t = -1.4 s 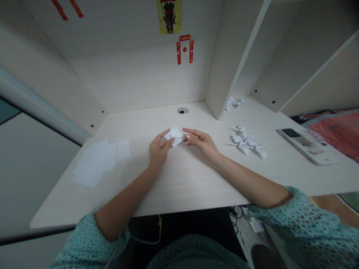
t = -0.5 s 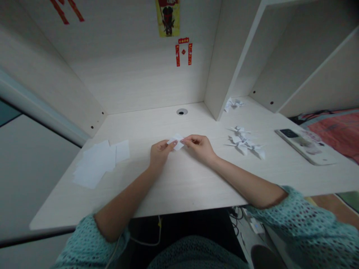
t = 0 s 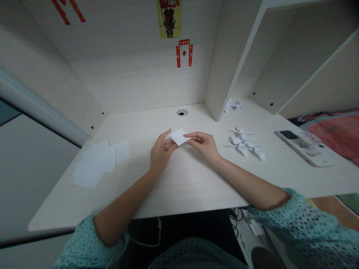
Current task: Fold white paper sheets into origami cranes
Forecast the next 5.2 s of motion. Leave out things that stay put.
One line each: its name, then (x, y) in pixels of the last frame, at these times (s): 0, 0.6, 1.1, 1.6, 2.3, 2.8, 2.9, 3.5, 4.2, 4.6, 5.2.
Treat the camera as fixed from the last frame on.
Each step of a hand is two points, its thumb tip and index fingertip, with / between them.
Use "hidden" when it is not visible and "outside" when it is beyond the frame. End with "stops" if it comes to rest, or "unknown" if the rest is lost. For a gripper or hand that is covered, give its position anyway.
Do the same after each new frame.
left hand: (178, 146)/(171, 131) (177, 144)/(176, 140) (174, 140)/(174, 139) (175, 143)/(174, 140) (174, 141)/(173, 140) (175, 142)/(173, 141) (175, 141)/(173, 141) (177, 144)/(167, 136) (180, 144)/(173, 138) (178, 143)/(175, 139) (177, 142)/(173, 136)
right hand: (186, 141)/(185, 137) (184, 144)/(183, 139) (183, 144)/(183, 142) (183, 144)/(183, 141) (183, 143)/(183, 141) (184, 143)/(187, 139) (184, 142)/(189, 141) (185, 142)/(192, 142) (183, 144)/(190, 141) (185, 141)/(192, 136) (184, 143)/(187, 134)

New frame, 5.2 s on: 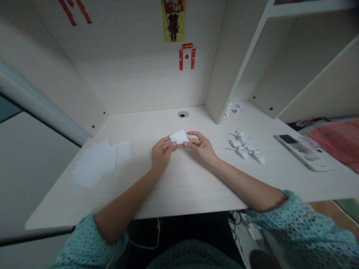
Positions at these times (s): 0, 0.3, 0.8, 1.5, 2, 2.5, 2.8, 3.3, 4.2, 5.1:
folded white origami paper: (179, 137) (178, 138) (180, 151) (180, 142) (182, 139) stops
left hand: (178, 143)/(174, 137) (175, 143)/(172, 135) (175, 148)/(173, 133) (177, 146)/(176, 138) (177, 145)/(177, 142) (177, 145)/(175, 139) (176, 143)/(174, 137) (176, 144)/(174, 137) (174, 140)/(168, 131) (177, 143)/(175, 139)
right hand: (185, 144)/(188, 136) (185, 144)/(186, 138) (182, 151)/(182, 144) (182, 155)/(180, 136) (185, 143)/(185, 143) stops

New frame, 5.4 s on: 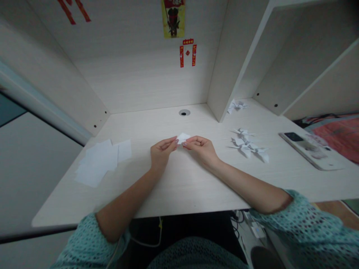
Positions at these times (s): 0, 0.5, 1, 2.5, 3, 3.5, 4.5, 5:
folded white origami paper: (183, 138) (183, 139) (182, 140) (184, 142) (188, 143) (188, 146) (179, 143) (179, 141)
left hand: (178, 142)/(176, 138) (177, 142)/(176, 138) (182, 146)/(179, 138) (185, 147)/(185, 150) (186, 149)/(186, 151) (187, 150)/(186, 154) (181, 145)/(179, 150) (176, 139)/(181, 144)
right hand: (185, 144)/(187, 143) (185, 144)/(192, 144) (185, 144)/(199, 144) (185, 146)/(186, 133) (184, 145)/(185, 146) (185, 144)/(186, 146) (182, 149)/(183, 139) (184, 147)/(183, 137)

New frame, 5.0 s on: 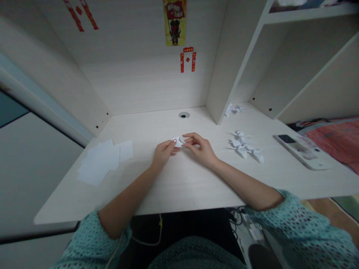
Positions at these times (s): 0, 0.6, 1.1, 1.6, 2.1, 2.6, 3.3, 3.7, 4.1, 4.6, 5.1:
left hand: (177, 140)/(181, 145) (180, 143)/(181, 147) (174, 139)/(178, 142) (181, 144)/(176, 132) (180, 144)/(178, 135) (183, 148)/(182, 138) (187, 152)/(183, 139) (185, 150)/(180, 137) (180, 147)/(178, 136) (183, 150)/(180, 138) (181, 148)/(181, 140)
right hand: (184, 147)/(183, 138) (185, 144)/(184, 139) (185, 147)/(181, 143) (184, 146)/(183, 146) (185, 145)/(185, 145) (190, 145)/(186, 142) (189, 145)/(189, 145) (191, 142)/(191, 143) (192, 143)/(185, 136) (185, 147)/(182, 138) (186, 148)/(181, 141)

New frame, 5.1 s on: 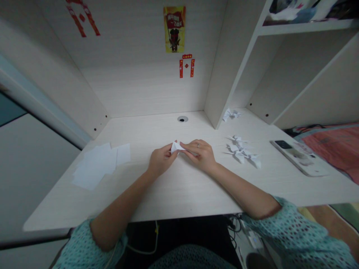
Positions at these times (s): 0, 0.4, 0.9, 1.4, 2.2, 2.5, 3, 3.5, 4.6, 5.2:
left hand: (178, 153)/(179, 144) (176, 149)/(177, 142) (173, 145)/(174, 138) (175, 155)/(178, 141) (174, 153)/(180, 143) (174, 153)/(180, 142) (179, 154)/(182, 149) (179, 155)/(183, 151) (180, 151)/(181, 145) (180, 152)/(184, 148)
right hand: (184, 153)/(179, 145) (185, 151)/(180, 145) (184, 149)/(182, 137) (182, 151)/(180, 142) (182, 153)/(180, 142) (184, 150)/(180, 142) (186, 149)/(181, 142) (184, 150)/(180, 143) (185, 148)/(182, 143) (185, 150)/(179, 146)

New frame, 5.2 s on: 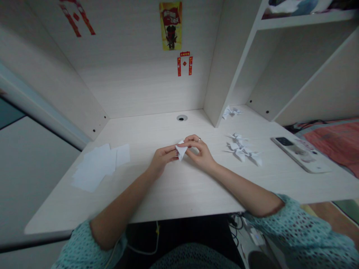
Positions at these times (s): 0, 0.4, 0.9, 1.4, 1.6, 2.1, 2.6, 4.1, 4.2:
right hand: (184, 149)/(178, 146) (184, 150)/(176, 146) (184, 149)/(183, 146) (183, 149)/(183, 145) (184, 147)/(183, 144) (182, 149)/(183, 146) (182, 148)/(181, 145) (179, 151)/(183, 157) (178, 152)/(182, 158)

